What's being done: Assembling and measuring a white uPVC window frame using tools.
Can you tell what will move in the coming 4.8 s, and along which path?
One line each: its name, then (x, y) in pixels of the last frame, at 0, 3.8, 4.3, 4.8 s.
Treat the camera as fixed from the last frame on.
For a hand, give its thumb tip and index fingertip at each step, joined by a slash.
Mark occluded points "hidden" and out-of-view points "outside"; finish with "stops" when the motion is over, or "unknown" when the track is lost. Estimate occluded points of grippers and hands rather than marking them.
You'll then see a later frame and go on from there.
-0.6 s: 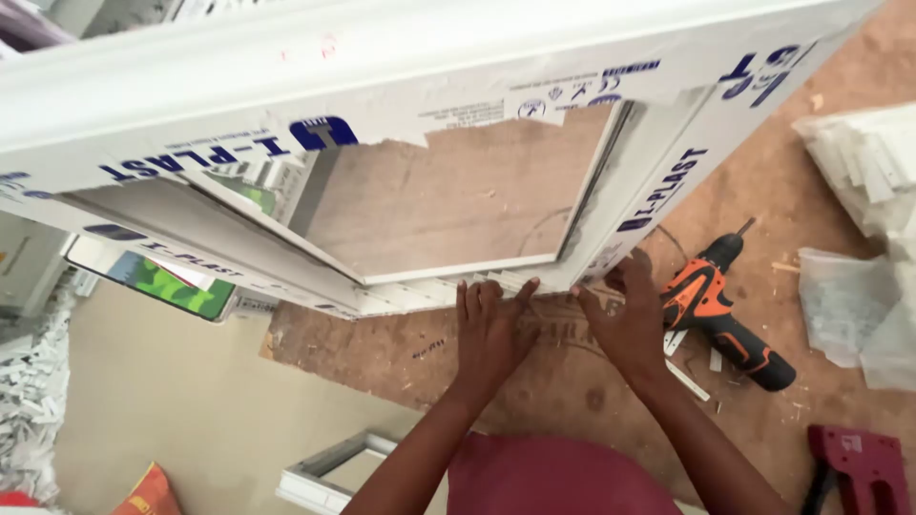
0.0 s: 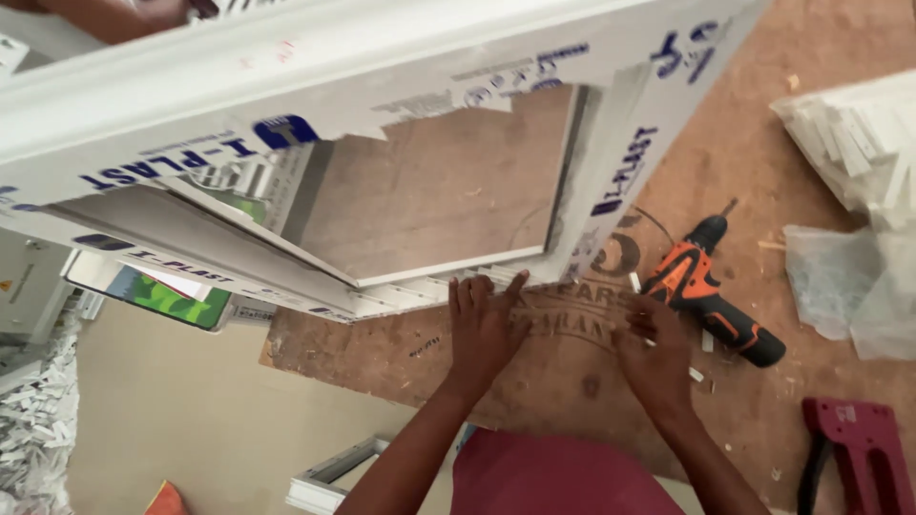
blue tape measure with white blade: hidden (387, 167) (389, 160) (442, 282)
left hand: (529, 321)/(521, 273) outside outside (186, 317)/(175, 313)
right hand: (619, 328)/(635, 300) (807, 122)/(822, 54) (793, 112)/(805, 47) (695, 278)/(699, 250)

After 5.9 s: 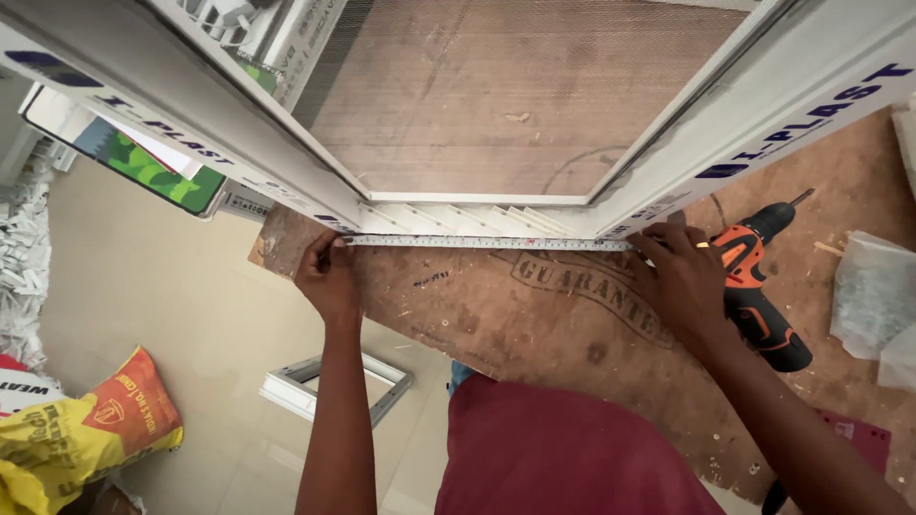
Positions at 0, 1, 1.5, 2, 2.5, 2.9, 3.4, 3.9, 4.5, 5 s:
left hand: (340, 242)/(336, 230) (337, 237)/(333, 229) (338, 240)/(334, 230) (355, 261)/(337, 253) (567, 278)/(558, 230) stops

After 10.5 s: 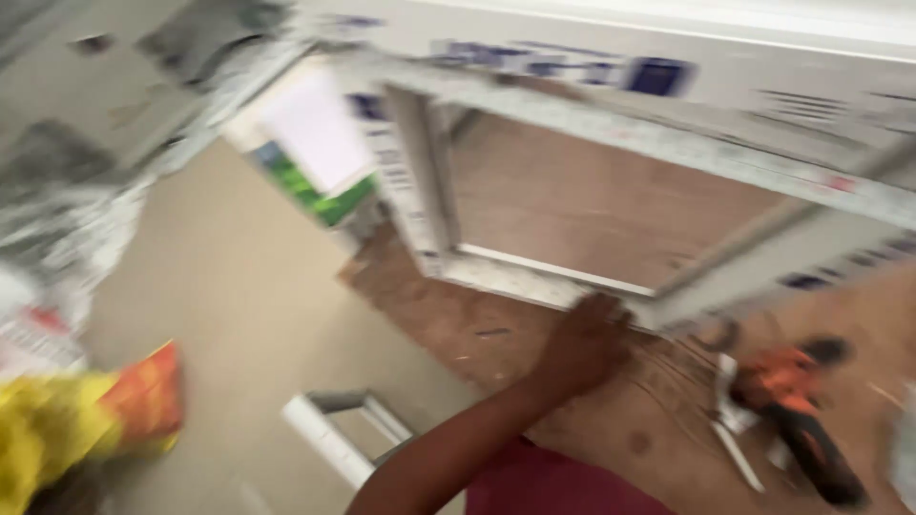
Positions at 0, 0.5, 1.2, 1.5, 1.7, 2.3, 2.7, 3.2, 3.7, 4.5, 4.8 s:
blue tape measure with white blade: hidden (647, 134) (598, 239) (580, 279) (651, 326) (636, 400) (670, 470) (788, 452) outside outside outside
left hand: (626, 353)/(628, 318) (639, 350)/(638, 311) (628, 345)/(637, 311) (630, 347)/(640, 313) (625, 343)/(639, 309) (625, 342)/(639, 308) (609, 336)/(643, 309) (612, 338)/(646, 308) (606, 336)/(644, 310) (609, 336)/(644, 308) (612, 341)/(642, 304)

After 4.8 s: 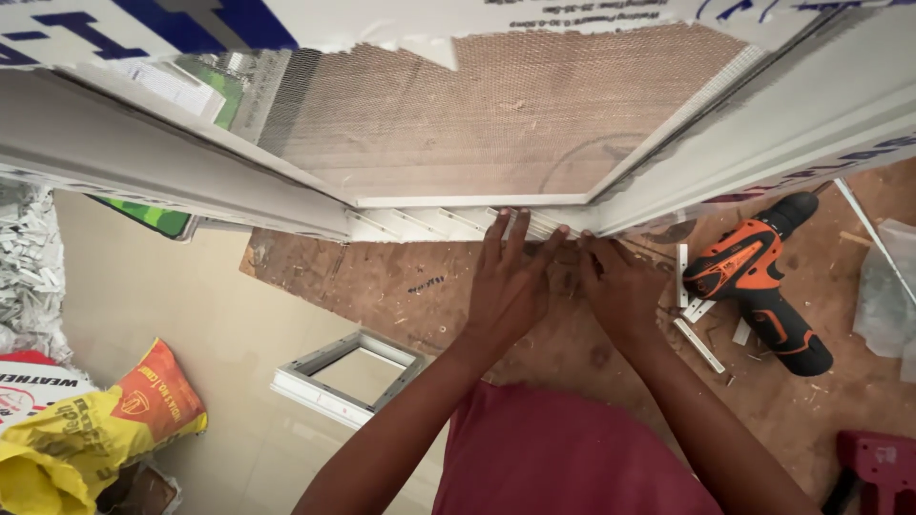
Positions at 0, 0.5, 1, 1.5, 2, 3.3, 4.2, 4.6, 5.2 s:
right hand: (584, 244)/(586, 244) (583, 242)/(587, 252) (585, 244)/(587, 243) (699, 358)/(704, 340) (737, 382)/(729, 370) (891, 232)/(875, 215) (913, 341)/(904, 318) (915, 353)/(912, 339) (885, 312)/(882, 310)

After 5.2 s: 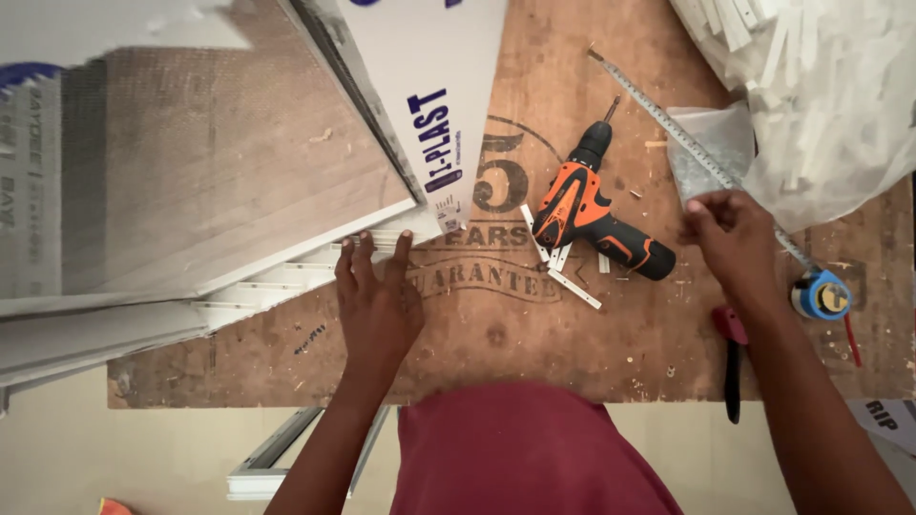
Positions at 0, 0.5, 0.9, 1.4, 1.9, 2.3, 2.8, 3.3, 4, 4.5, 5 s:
orange and black cordless drill: (580, 210) (580, 210) (580, 210) (580, 210) (581, 236) (538, 323) (475, 256) (473, 247) (447, 246) (440, 232) (440, 228)
small metal screw: hidden hidden (614, 108) (611, 100) (592, 144) (498, 192) (361, 262) (364, 260) hidden hidden hidden
left hand: (402, 284)/(405, 236) (400, 286)/(402, 241) (398, 289)/(399, 243) (399, 289)/(397, 242) (395, 289)/(394, 243) (401, 291)/(394, 243) (404, 292)/(389, 244) stops
right hand: (689, 208)/(689, 206) (633, 97)/(636, 89) (626, 92)/(626, 86) (608, 198)/(620, 134) (576, 283)/(598, 220) (522, 378)/(548, 331) (448, 314)/(467, 266) (443, 303)/(463, 260) (416, 297)/(450, 255) (407, 286)/(439, 236) (409, 281)/(447, 229)

